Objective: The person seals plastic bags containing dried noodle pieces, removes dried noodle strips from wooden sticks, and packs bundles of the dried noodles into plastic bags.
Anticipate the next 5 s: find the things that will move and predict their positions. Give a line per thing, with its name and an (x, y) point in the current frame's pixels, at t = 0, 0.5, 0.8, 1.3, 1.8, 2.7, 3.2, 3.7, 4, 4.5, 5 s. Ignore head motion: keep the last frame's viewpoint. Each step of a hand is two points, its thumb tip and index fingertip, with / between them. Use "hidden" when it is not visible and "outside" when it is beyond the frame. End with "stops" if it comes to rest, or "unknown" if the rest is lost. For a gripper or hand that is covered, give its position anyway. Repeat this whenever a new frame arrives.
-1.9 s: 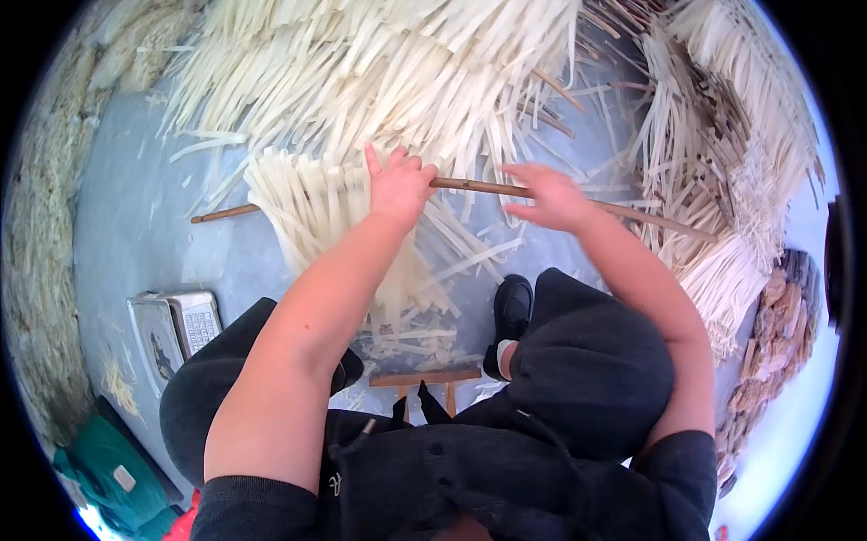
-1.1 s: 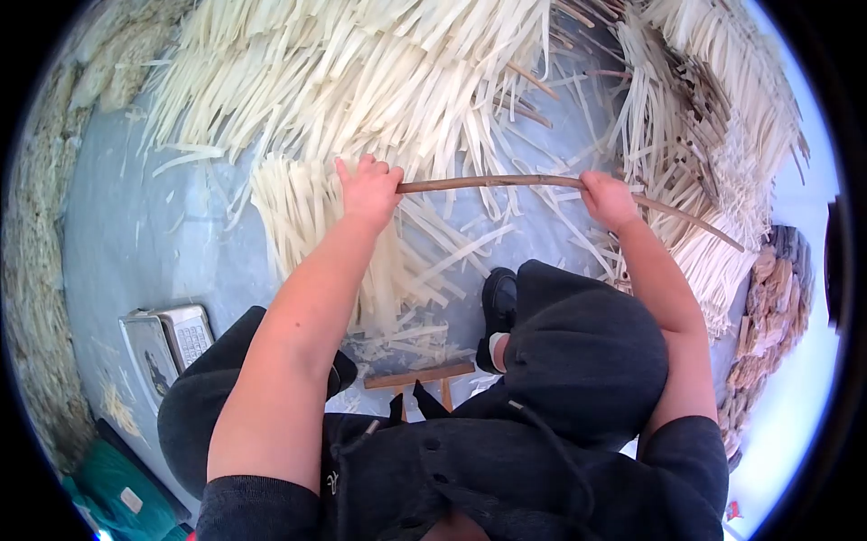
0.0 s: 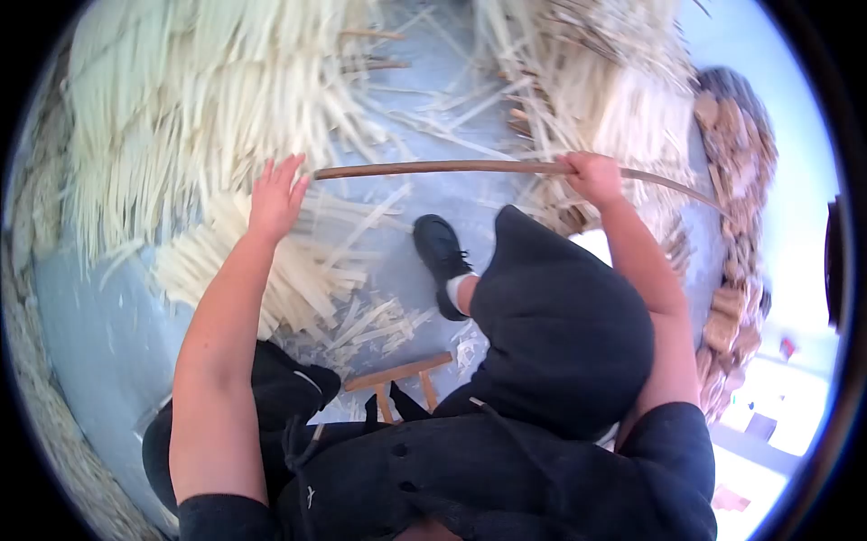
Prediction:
dark brown wooden stick: (549, 168) (743, 321) (775, 335) (691, 387) (687, 378) hidden hidden hidden hidden hidden hidden
stack of clear plastic bags: (591, 246) (591, 246) (591, 246) (591, 246) (591, 246) (591, 246) (589, 261) (633, 269) (643, 258) (681, 251) (619, 317)
left hand: (305, 183)/(292, 152) (546, 254)/(518, 235) (744, 352)/(729, 342) (657, 363)/(653, 351) (682, 337)/(678, 328) (691, 316)/(685, 308) (686, 291)/(681, 284) (691, 289)/(669, 258) (712, 290)/(673, 294) (722, 286)/(700, 275) (703, 235)/(696, 225)
right hand: (567, 167)/(567, 164) (723, 239)/(721, 237) (796, 335)/(803, 313) (616, 349)/(615, 346) (578, 348)/(590, 351) (550, 345)/(564, 331) (569, 321)/(582, 298) (638, 344)/(649, 328) (660, 357)/(673, 325) (723, 325)/(727, 313) (593, 370)/(595, 355)

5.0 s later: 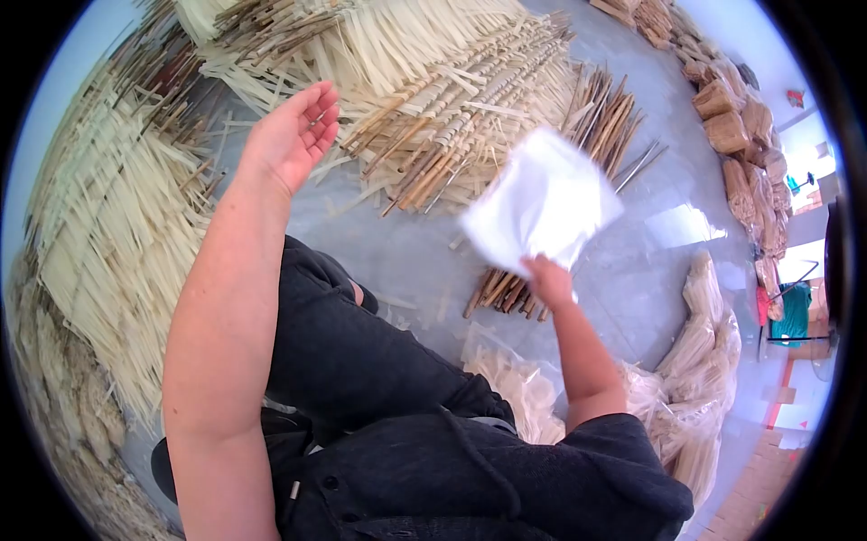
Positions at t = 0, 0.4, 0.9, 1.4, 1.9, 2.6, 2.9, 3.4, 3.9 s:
light brown wooden stick: hidden hidden hidden outside (373, 4) (366, 35) (318, 46) (238, 87) (107, 289)
bunch of folded dried noodle strips: (420, 34) (420, 34) (420, 34) (420, 34) (417, 42) (406, 76) (375, 85) (304, 126) (177, 277)
left hand: (316, 92)/(327, 87) (250, 87)/(264, 79) (255, 132)/(267, 133) (287, 44)/(289, 41) (332, 51)/(324, 55) (322, 138)/(319, 140) (281, 177)/(273, 185) (177, 319)/(168, 327) (132, 401)/(127, 396)
right hand: (535, 278)/(524, 261) (502, 281)/(507, 250) (306, 135)/(301, 144) (326, 84)/(319, 90) (367, 44)/(365, 50) (315, 130)/(319, 137) (331, 135)/(333, 144) (306, 17)/(321, 23) (144, 203)/(157, 200)

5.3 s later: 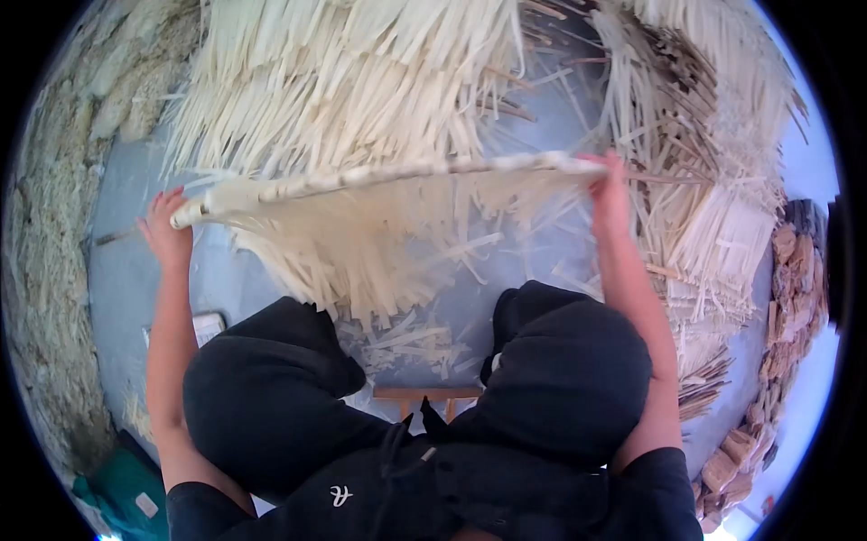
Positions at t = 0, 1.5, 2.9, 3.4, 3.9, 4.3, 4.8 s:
light brown wooden stick: (406, 170) (361, 168) (348, 221) (362, 201) (398, 206) (449, 192) (450, 195)
bunch of folded dried noodle strips: (393, 210) (336, 175) (349, 238) (350, 215) (320, 223) (301, 227) (298, 231)
left hand: (180, 211)/(185, 200) (270, 193)/(274, 165) (271, 260)/(271, 251) (312, 182)/(318, 145) (426, 217)/(415, 202) (394, 208)/(390, 196) (398, 218)/(395, 209)
right hand: (609, 160)/(584, 163) (564, 122)/(541, 104) (467, 224)/(463, 206) (439, 203)/(456, 205) (458, 207)/(488, 214) (565, 182)/(585, 185) (482, 200)/(500, 195)

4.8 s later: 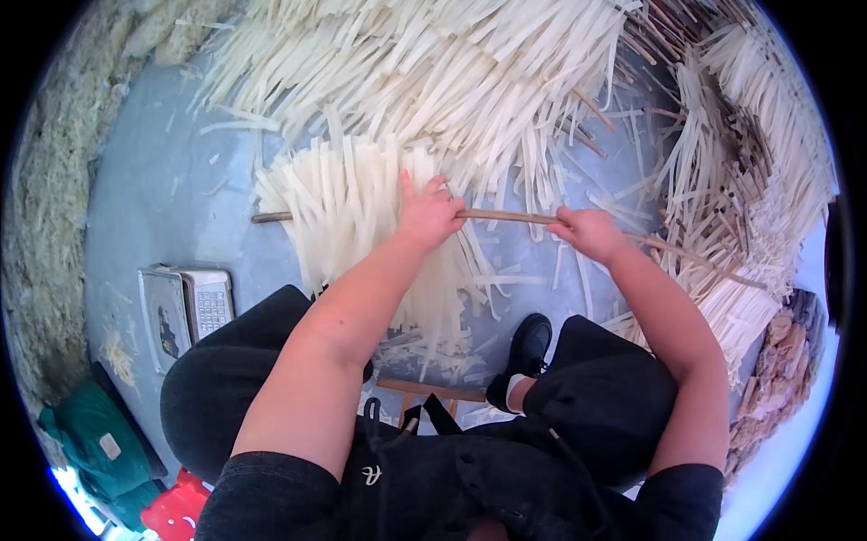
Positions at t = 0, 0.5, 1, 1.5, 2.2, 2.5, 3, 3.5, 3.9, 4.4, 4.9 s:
light brown wooden stick: (522, 218) (567, 222) (605, 253) (665, 347) (705, 540) outside (697, 510) (703, 513) (701, 514) (691, 511) (621, 489)
stack of clear plastic bags: hidden hidden hidden hidden (611, 524) (611, 524) (596, 471) (680, 498) (648, 411) (593, 341) (593, 341)
bunch of folded dried noodle strips: (352, 216) (349, 211) (346, 220) (378, 247) hidden hidden hidden hidden hidden hidden hidden
left hand: (458, 224)/(456, 213) (459, 225)/(453, 212) (451, 230)/(444, 214) (506, 298)/(516, 265) outside/(678, 529) outside (660, 514)/(649, 512) (668, 521)/(659, 516) (666, 522)/(658, 517) (648, 516)/(642, 506) (611, 532)/(616, 520)
right hand: (551, 232)/(567, 231) (689, 254)/(694, 248) (747, 324)/(750, 316) (733, 391)/(738, 385) outside/(695, 531) (624, 537)/(640, 520) (553, 480)/(559, 472) (660, 523)/(667, 521) (629, 480)/(635, 468) (656, 526)/(664, 503) (589, 487)/(590, 485)

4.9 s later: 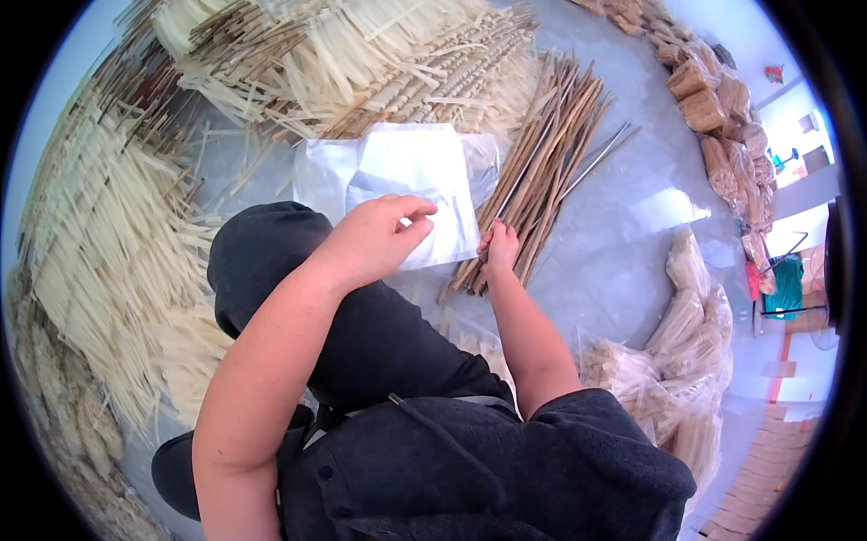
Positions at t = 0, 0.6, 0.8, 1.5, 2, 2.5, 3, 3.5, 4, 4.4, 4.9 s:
bundle of dried noodles: (190, 358) (190, 358) (190, 358) (193, 379) (201, 376) (215, 374) (211, 359) (208, 369) stops
loose dried noodle strips: hidden hidden hidden (165, 418) (165, 418) (165, 418) (165, 418) (174, 405) (126, 381) (132, 360) hidden
left hand: (428, 228)/(430, 214) (91, 380)/(92, 364) (120, 431)/(121, 423) (186, 409)/(198, 421) (192, 411)/(200, 417) (205, 403)/(207, 412) (203, 422)/(209, 424) (186, 410)/(179, 414) (164, 414)/(158, 410) (180, 416)/(172, 407) (129, 410)/(133, 413)
right hand: (499, 224)/(499, 222) (363, 142)/(360, 139) (157, 208)/(161, 207) (162, 339)/(148, 327) (155, 371)/(152, 363) (180, 410)/(178, 401) (196, 419)/(192, 419) (170, 395)/(165, 388) (138, 394)/(144, 397) (130, 352)/(136, 354) (173, 363)/(171, 349)

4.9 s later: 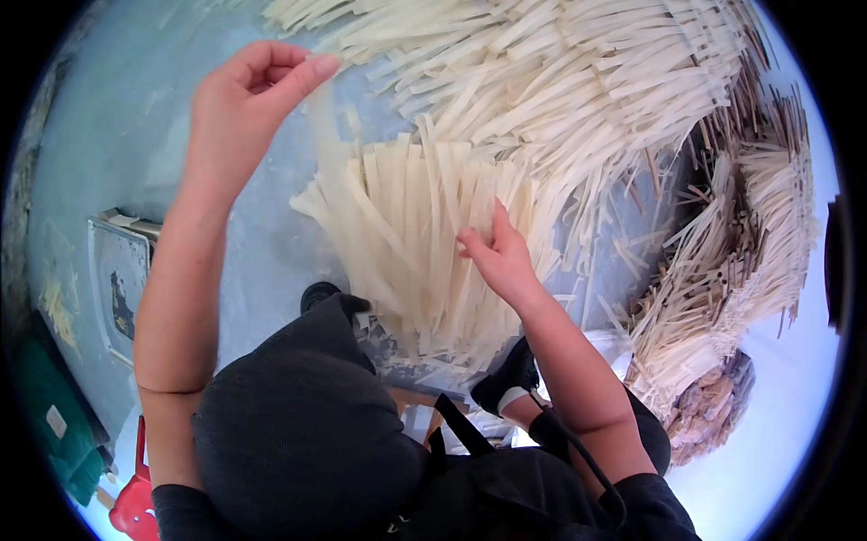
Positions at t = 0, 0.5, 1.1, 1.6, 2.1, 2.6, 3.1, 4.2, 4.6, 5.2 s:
bundle of dried noodles: (420, 237) (420, 237) (427, 257) (437, 271) (447, 285) (446, 289) hidden (456, 280) (444, 286) (416, 289)
left hand: (326, 69)/(310, 72) (339, 207)/(301, 181) (356, 199)/(336, 154) (370, 220)/(357, 186) (379, 242)/(370, 209) (377, 260)/(373, 223) unknown
right hand: (469, 230)/(481, 200) (418, 121)/(429, 89) (356, 169)/(364, 156) (438, 197)/(442, 184) (479, 201)/(493, 180) (462, 167)/(459, 168) (545, 126)/(550, 109) (570, 235)/(568, 233) (522, 252)/(543, 240) (451, 261)/(467, 233)

